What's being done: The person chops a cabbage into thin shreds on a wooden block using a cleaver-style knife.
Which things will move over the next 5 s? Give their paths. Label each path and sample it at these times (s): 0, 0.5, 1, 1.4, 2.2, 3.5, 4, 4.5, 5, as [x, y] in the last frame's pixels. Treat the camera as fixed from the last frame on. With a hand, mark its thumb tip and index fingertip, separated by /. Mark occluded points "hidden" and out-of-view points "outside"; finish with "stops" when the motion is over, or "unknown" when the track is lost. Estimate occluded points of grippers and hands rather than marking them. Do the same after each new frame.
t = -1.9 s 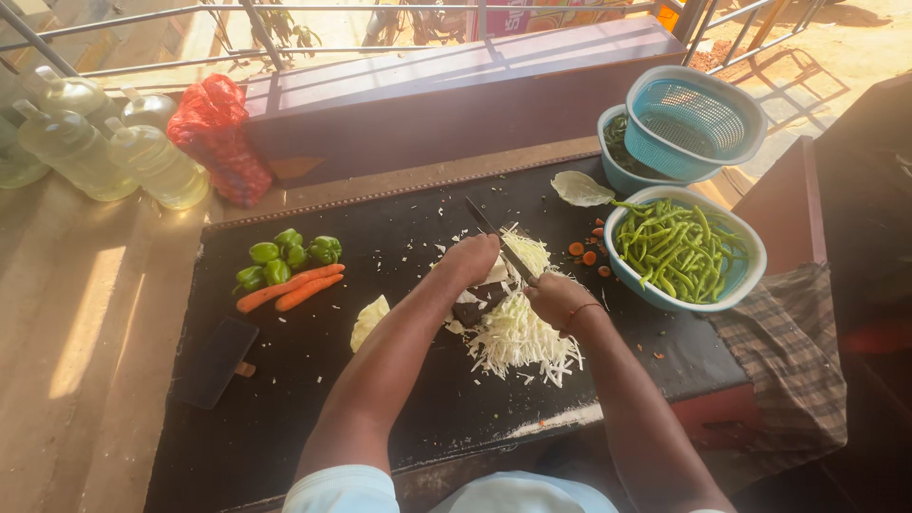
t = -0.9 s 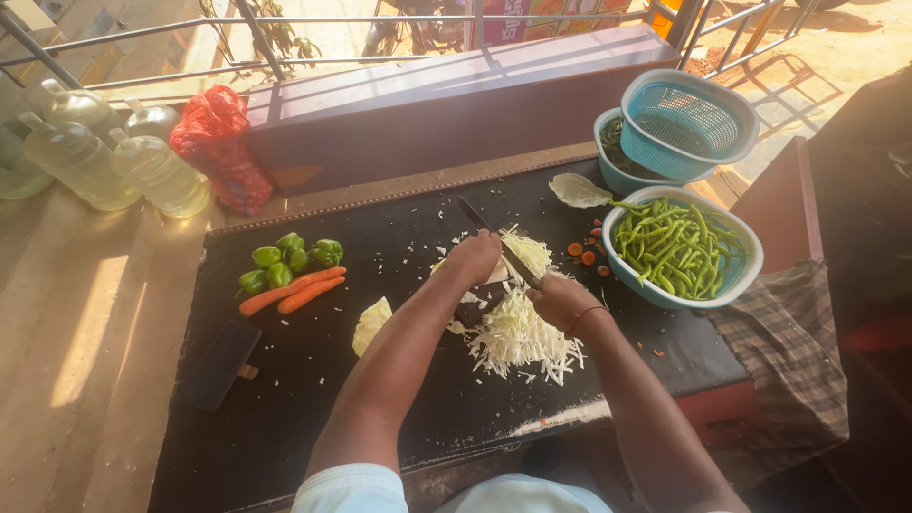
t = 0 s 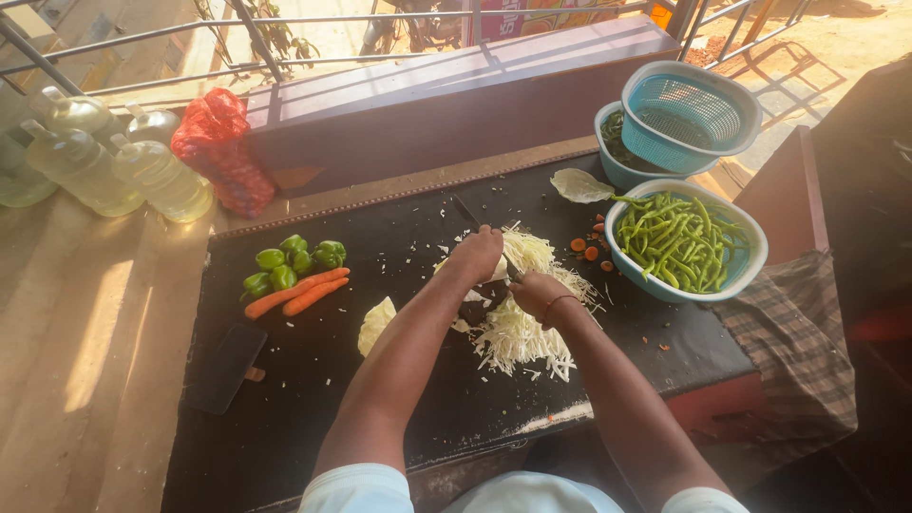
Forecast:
long dark-bladed knife: [502, 258] [496, 250] [492, 236] [487, 227] [484, 255] [476, 242] [479, 238] [477, 234] [481, 246]
pale cabbage chunk: [496, 266] [488, 257] [483, 244] [475, 253] [473, 265] [466, 254] [464, 257] [469, 261] [469, 266]
left hand: [482, 259]/[489, 238] [481, 255]/[485, 233] [476, 239]/[481, 225] [466, 243]/[469, 236] [463, 250]/[469, 238] [458, 248]/[460, 233] [456, 248]/[459, 235] [457, 252]/[457, 239] [461, 261]/[461, 245]

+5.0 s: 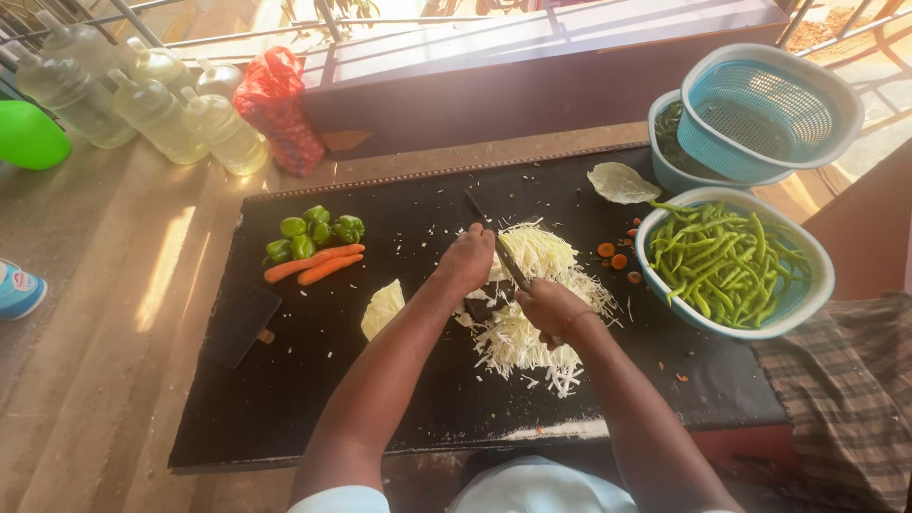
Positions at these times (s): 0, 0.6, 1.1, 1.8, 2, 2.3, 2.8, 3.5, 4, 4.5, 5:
long dark-bladed knife: [503, 251] [495, 251] [494, 254] [489, 256] [490, 250] [491, 253] [483, 250] [491, 242] [482, 237] stops
pale cabbage chunk: [493, 268] [486, 264] [483, 259] [483, 270] [482, 261] [483, 253] [481, 267] [478, 251] stops
left hand: [485, 262]/[487, 244] [475, 254]/[482, 244] [473, 245]/[480, 238] [474, 253]/[479, 244] [471, 251]/[473, 239] [474, 241]/[477, 230] [471, 255]/[471, 243] [474, 259]/[480, 242] [468, 246]/[472, 238] stops
right hand: [517, 292]/[525, 307] [510, 287]/[516, 299] [503, 293]/[514, 312] [504, 295]/[510, 308] [515, 297]/[524, 315] [502, 293]/[511, 310] [512, 304]/[524, 321] [515, 294]/[529, 306] [512, 290]/[532, 299] [508, 270]/[521, 283] [510, 275]/[525, 287]

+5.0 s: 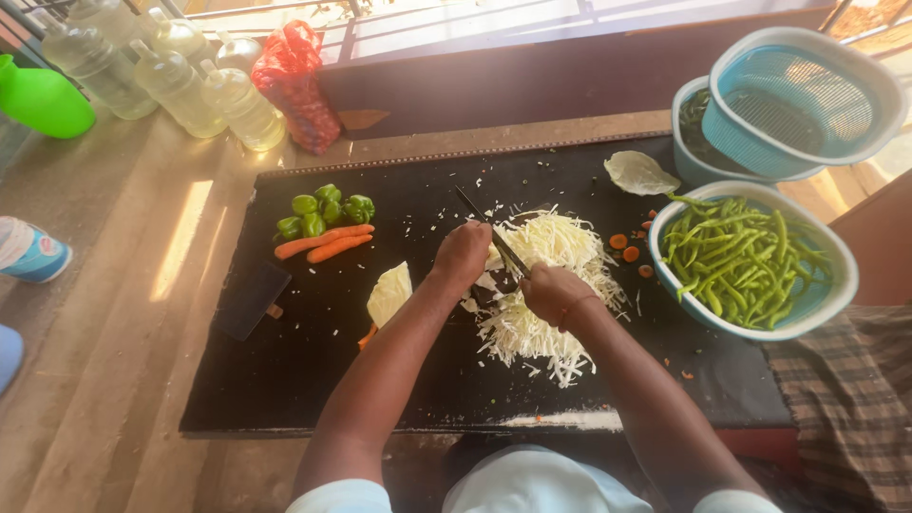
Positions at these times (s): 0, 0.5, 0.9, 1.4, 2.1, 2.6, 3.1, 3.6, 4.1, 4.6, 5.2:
long dark-bladed knife: [496, 238] [499, 254] [504, 280] [492, 276] [505, 270] [484, 262] [489, 263] [479, 262] [484, 252] [489, 264] [489, 264]
pale cabbage chunk: [492, 256] [497, 266] [501, 266] [497, 263] [503, 259] [489, 262] [493, 270] [488, 279] stops
left hand: [479, 245]/[482, 242] [485, 251]/[486, 254] [488, 256]/[490, 257] [488, 250]/[492, 249] [491, 246]/[494, 246] [479, 250]/[480, 248] [484, 260]/[485, 258] [479, 273]/[484, 271] [480, 274]/[485, 271] [491, 269]/[491, 264] [492, 273]/[487, 268]
right hand: [522, 280]/[536, 293] [516, 292]/[528, 303] [505, 303]/[519, 317] [502, 305]/[517, 316] [514, 297]/[531, 302] [502, 306]/[518, 317] [515, 313]/[532, 329] [510, 311]/[526, 321] [508, 295]/[522, 309] [513, 311]/[531, 321] [510, 306]/[526, 316]

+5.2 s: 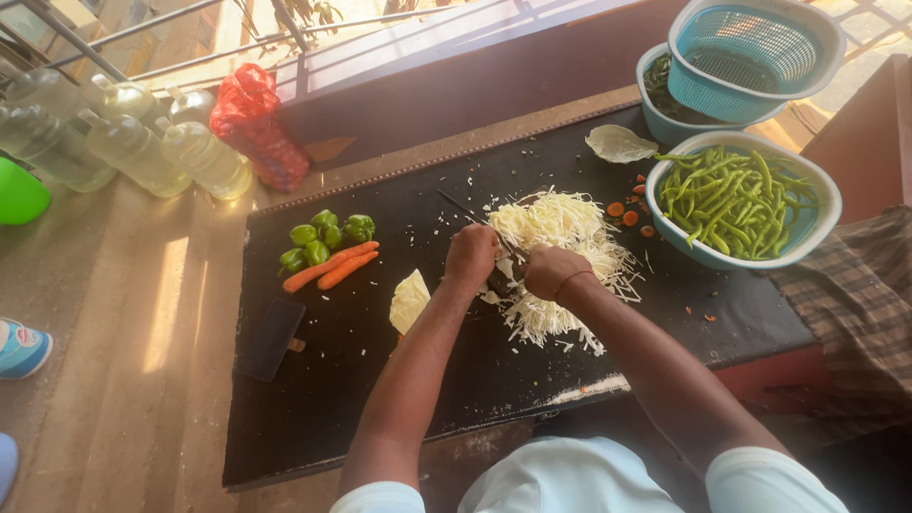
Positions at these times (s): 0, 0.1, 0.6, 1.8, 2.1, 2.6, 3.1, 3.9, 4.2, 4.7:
long dark-bladed knife: [496, 237] [494, 244] [504, 249] [491, 228] [485, 221] [488, 231] [500, 246] [485, 231] [474, 231] [567, 198]
left hand: [497, 248]/[492, 244] [493, 246]/[492, 244] [485, 239]/[491, 238] [488, 241]/[490, 239] [486, 240]/[489, 237] [491, 240]/[489, 241] [486, 241]/[489, 239] [480, 242]/[481, 242] [486, 257]/[481, 255] [531, 214]/[499, 197]
right hand: [525, 272]/[540, 279] [532, 278]/[545, 282] [527, 279]/[538, 286] [526, 266]/[538, 277] [521, 268]/[532, 277] [534, 273]/[545, 276] [533, 279]/[542, 279] [524, 272]/[532, 276] [521, 272]/[534, 282] [607, 241]/[623, 242]

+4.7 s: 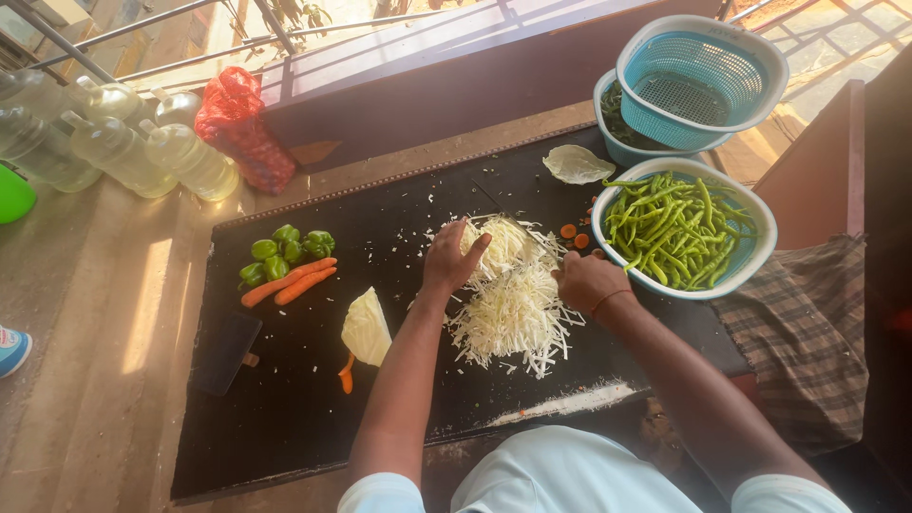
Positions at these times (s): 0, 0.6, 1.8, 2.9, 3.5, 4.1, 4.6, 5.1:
long dark-bladed knife: [519, 224] [496, 264] [430, 278] [519, 259] [523, 254] [498, 253] [496, 247] [492, 243]
pale cabbage wedge: [366, 326] [366, 326] [373, 305] [473, 253] [471, 255] [467, 261] [471, 253] [467, 253]
heap of shredded cabbage: [510, 282] [487, 288] [490, 327] stops
left hand: [485, 237]/[460, 218] [443, 272]/[420, 256] [400, 310]/[354, 303] [470, 282]/[457, 231] [466, 263]/[477, 236] [453, 254]/[476, 237] [458, 253]/[471, 243] [456, 249]/[467, 240]
right hand: [555, 269]/[574, 269] [515, 305]/[534, 308] [482, 324]/[503, 335] [541, 323]/[552, 332] [552, 317]/[565, 316] [519, 305]/[533, 311] [513, 293]/[526, 299] [513, 289]/[529, 294]

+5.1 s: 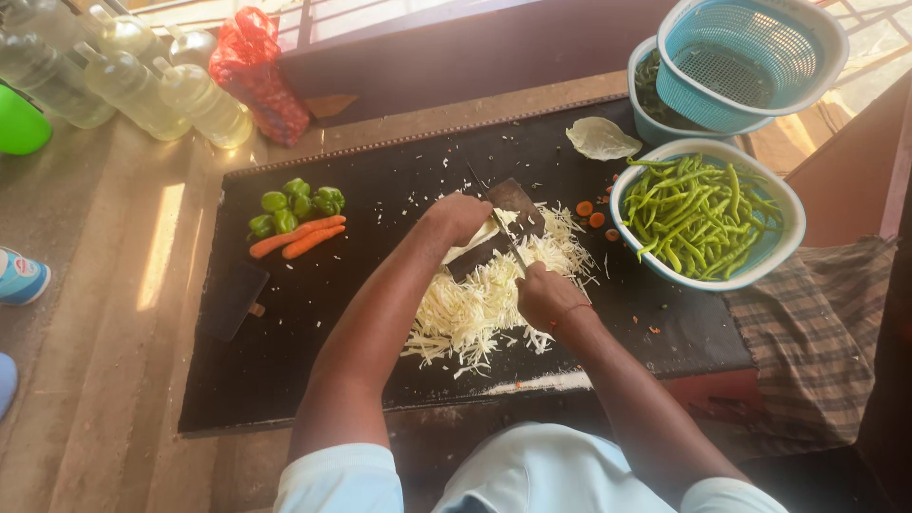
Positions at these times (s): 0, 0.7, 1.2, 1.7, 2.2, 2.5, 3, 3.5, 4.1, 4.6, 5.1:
long dark-bladed knife: [502, 228] [500, 237] [494, 242] [495, 227] [499, 238] [495, 235] [498, 233] [494, 246] [489, 233] [489, 230] [551, 236]
pale cabbage wedge: [476, 237] [474, 248] [467, 257] [467, 245] [468, 254] [468, 259] [473, 249] [469, 261] [471, 254] [467, 251] [458, 240]
left hand: [465, 231]/[477, 222] [462, 238]/[473, 231] [462, 237]/[472, 231] [465, 236]/[474, 230] [464, 240]/[474, 231] [464, 244]/[474, 234] [466, 240]/[476, 230] [466, 243]/[473, 236] [472, 236]/[476, 234] [461, 245]/[473, 227] [520, 225]/[511, 195]
right hand: [519, 276]/[535, 283] [515, 284]/[529, 287] [515, 286]/[528, 288] [514, 277]/[523, 276] [519, 287]/[530, 284] [515, 285]/[531, 282] [518, 284]/[525, 278] [515, 286]/[528, 283] [509, 281]/[518, 283] [515, 277]/[530, 284] [574, 313]/[585, 328]

